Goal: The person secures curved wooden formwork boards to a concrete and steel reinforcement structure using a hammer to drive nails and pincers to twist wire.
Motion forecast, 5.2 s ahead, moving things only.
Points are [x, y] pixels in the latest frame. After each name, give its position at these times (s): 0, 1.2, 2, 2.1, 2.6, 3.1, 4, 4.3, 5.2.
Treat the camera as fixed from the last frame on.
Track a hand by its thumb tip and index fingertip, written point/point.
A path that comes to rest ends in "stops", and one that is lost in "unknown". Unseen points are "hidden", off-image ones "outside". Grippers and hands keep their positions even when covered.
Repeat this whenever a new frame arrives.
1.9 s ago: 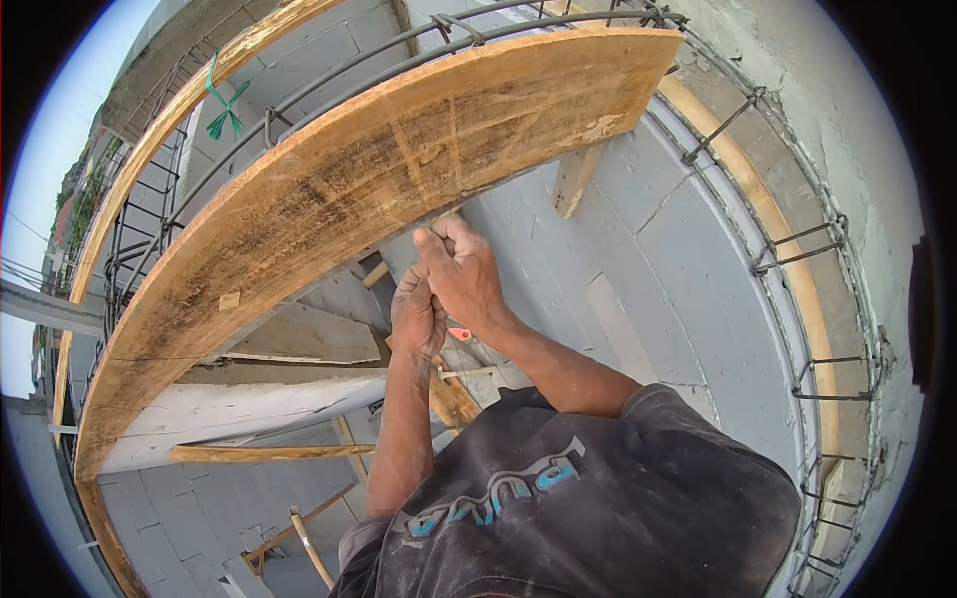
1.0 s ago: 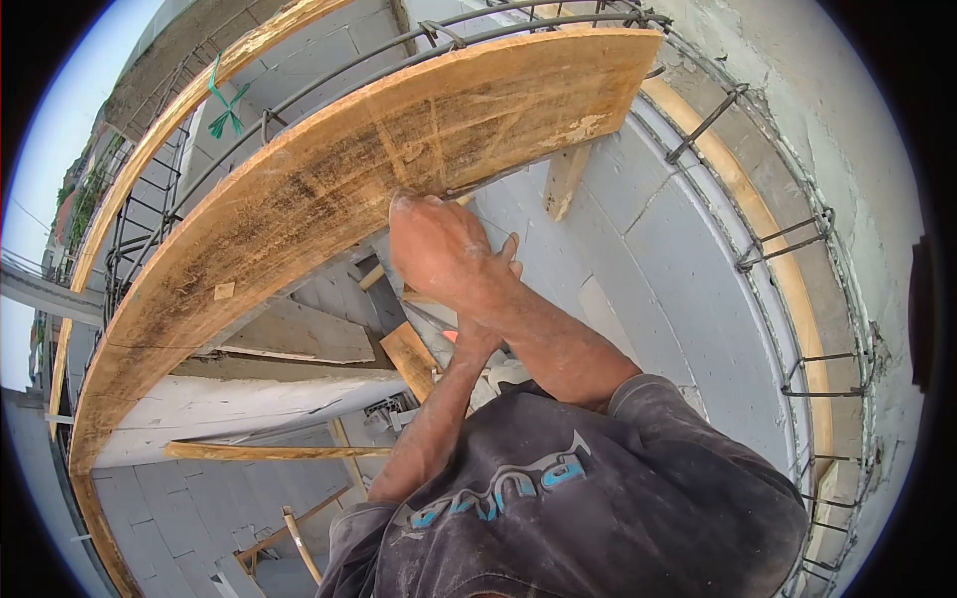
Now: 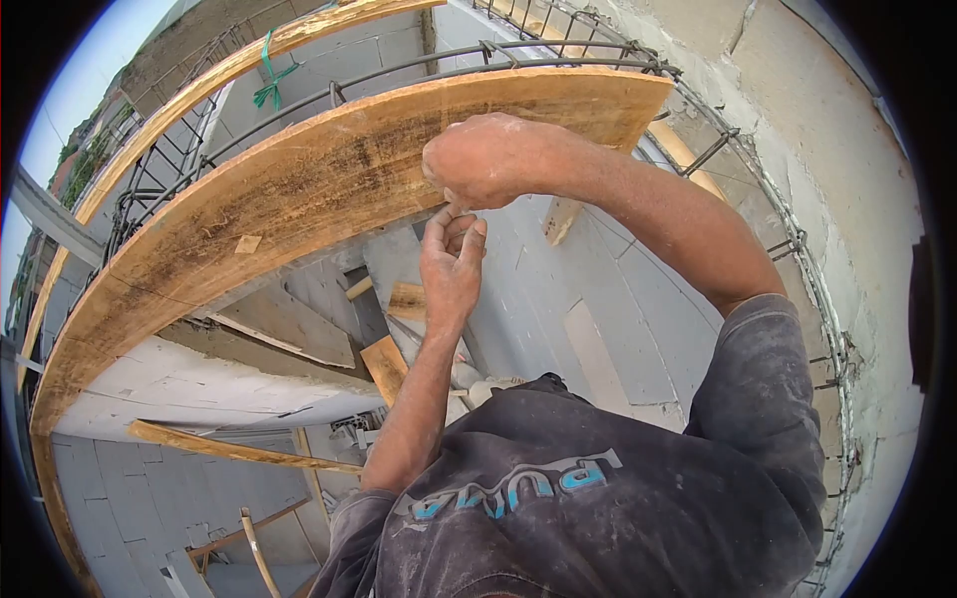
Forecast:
thin steel tie wire: [452, 206] [463, 208] [458, 149] [459, 128] [464, 68] [444, 96] [485, 146] [491, 142] [470, 112]
left hand: [481, 222]/[464, 212] [498, 183]/[517, 180] [435, 159]/[428, 181] [423, 136]/[405, 152] outside [429, 15]/[415, 18] [436, 125]/[429, 135] [434, 130]/[428, 141] [458, 45]/[430, 77]
right hand: [471, 191]/[476, 183] [446, 178]/[447, 170] [463, 78]/[466, 74] [482, 49]/[482, 47] outside [435, 29]/[426, 32] [451, 102]/[450, 113] [447, 105]/[444, 115] [432, 99]/[434, 114]

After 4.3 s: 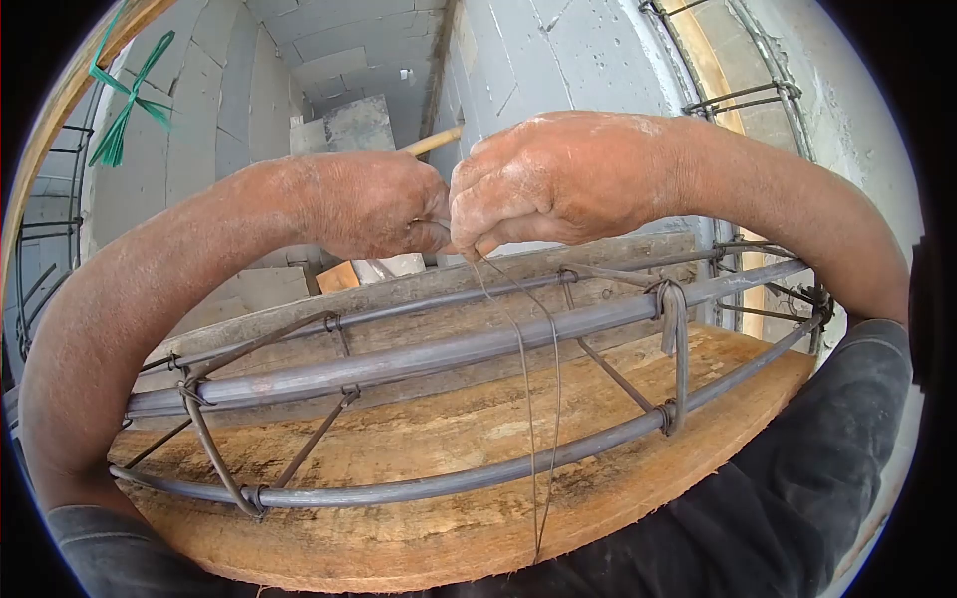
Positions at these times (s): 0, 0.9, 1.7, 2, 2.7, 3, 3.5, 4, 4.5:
thin steel tie wire: [538, 374] [526, 403] [402, 576] outside [430, 431] [465, 454] [478, 418] [475, 466] [504, 457]
left hand: [440, 236]/[425, 236] [602, 351]/[462, 333] unknown
right hand: [481, 249]/[469, 247] [451, 247]/[447, 221] unknown

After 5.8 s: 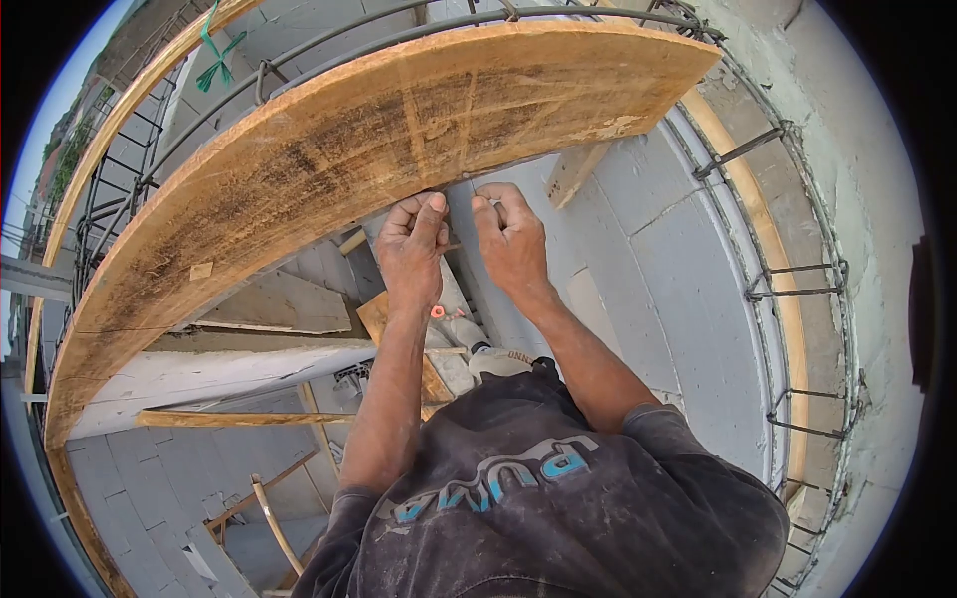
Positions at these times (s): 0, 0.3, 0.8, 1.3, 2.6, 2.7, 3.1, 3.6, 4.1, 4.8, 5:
thin steel tie wire: [464, 194] [442, 199] [465, 186] [432, 207] [486, 193] [492, 196] [478, 196] [503, 212] [505, 194] [511, 196] [518, 202]
left hand: [435, 197]/[436, 202] [435, 203]/[441, 205] [437, 211]/[435, 214] [432, 218]/[433, 214] [510, 212]/[515, 214] [515, 220]/[521, 223] [494, 271]/[512, 259] [535, 379]/[537, 344] [502, 195]/[482, 192] [443, 213]/[457, 226] [447, 220]/[461, 228]
right hand: [480, 202]/[483, 203] [438, 199]/[445, 195] [491, 168]/[491, 180] [437, 194]/[440, 212] [434, 208]/[449, 211] [438, 213]/[447, 214] [438, 205]/[430, 216] [451, 205]/[443, 233] [463, 199]/[457, 220] [537, 220]/[559, 229] [567, 238]/[577, 230]

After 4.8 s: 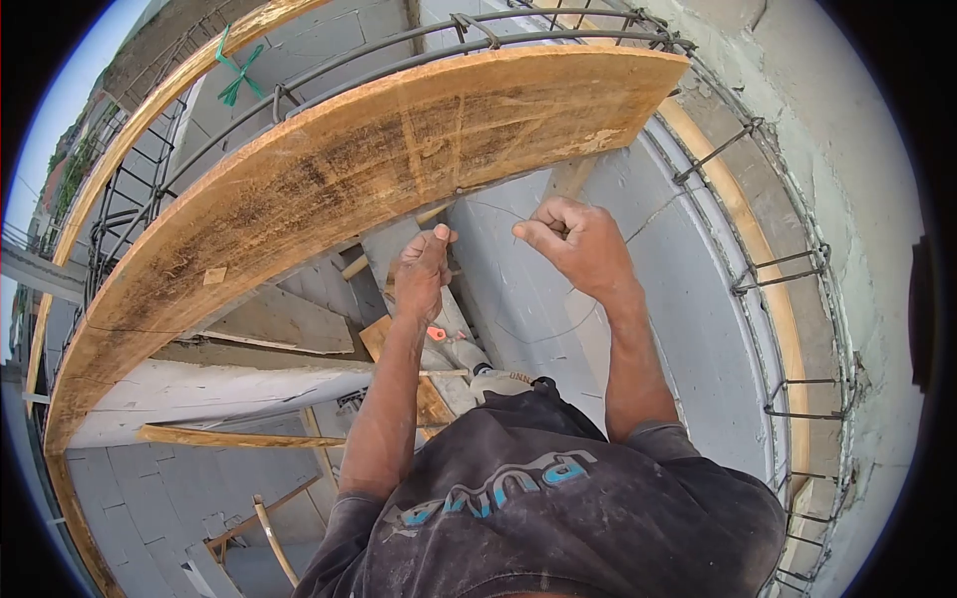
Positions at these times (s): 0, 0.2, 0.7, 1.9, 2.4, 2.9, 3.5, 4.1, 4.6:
thin steel tie wire: [501, 209] [507, 214] [505, 235] hidden hidden [442, 43] [468, 139] [453, 130] [441, 26]
left hand: [440, 228]/[453, 240] [444, 235]/[457, 243] [445, 208]/[451, 222] unknown
right hand: [524, 228]/[546, 237] [550, 241]/[560, 233] [384, 228]/[384, 215] unknown

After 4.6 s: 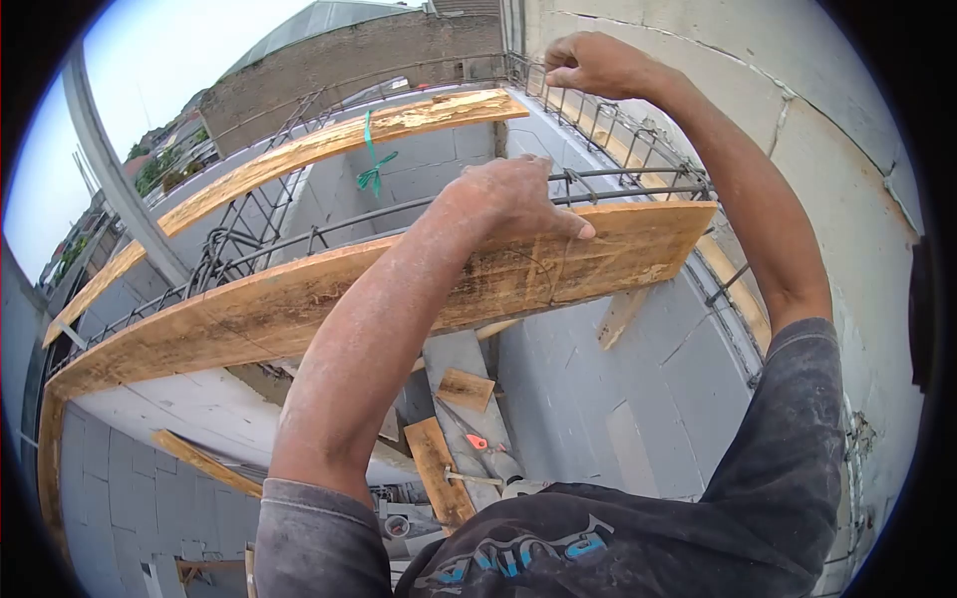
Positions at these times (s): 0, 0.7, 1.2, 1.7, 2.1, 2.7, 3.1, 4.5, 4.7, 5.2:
left hand: [585, 239]/[539, 168] [369, 500]/[381, 509] outside outside outside outside outside [473, 572]/[476, 575] [405, 571]/[413, 569] [216, 481]/[218, 485]
right hand: [552, 78]/[557, 71] [430, 120]/[416, 103] [181, 243]/[162, 228] [237, 543]/[224, 540] [275, 580]/[265, 578] [327, 543]/[318, 533] [452, 496]/[448, 488] [111, 338]/[120, 318] [145, 321]/[122, 343] [141, 357]/[125, 351]

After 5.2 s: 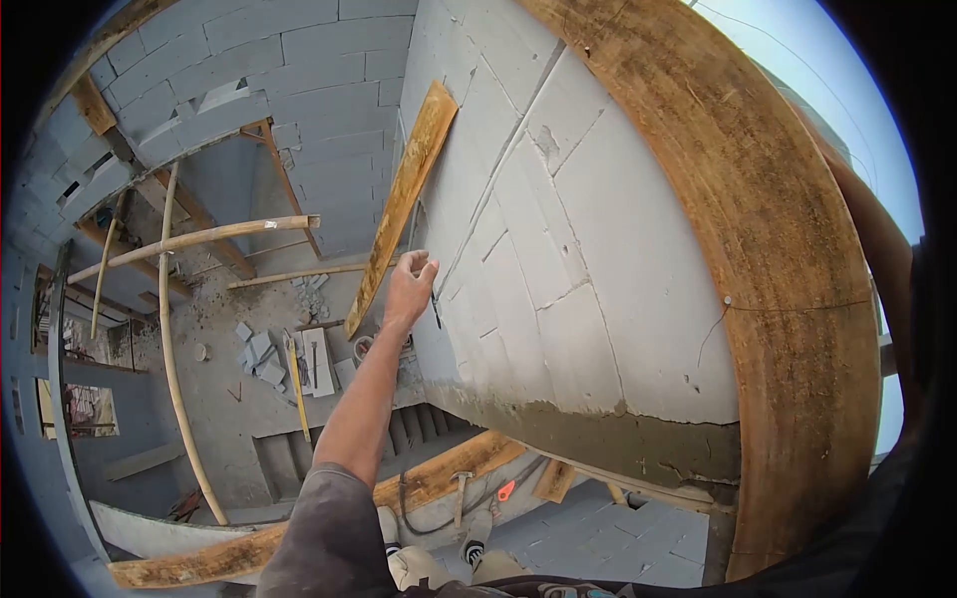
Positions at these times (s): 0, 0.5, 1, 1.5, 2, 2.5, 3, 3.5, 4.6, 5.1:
short yellowish wooden plank: [401, 197] [401, 197] [400, 176] [392, 237] [295, 369] [312, 438] [329, 481] [357, 505] [497, 524] [377, 367]
left hand: [435, 262]/[424, 254] [457, 153]/[445, 137] [457, 117]/[456, 102] [447, 176]/[427, 161] [280, 395]/[260, 380] [297, 513]/[291, 512] [321, 576]/[323, 569] outside outside unknown
right hand: [733, 181]/[723, 121] [678, 217]/[677, 170] [669, 226]/[670, 188] [659, 255]/[664, 220] [655, 310]/[665, 268] [671, 452]/[701, 371] outside [364, 594]/[369, 594] outside outside

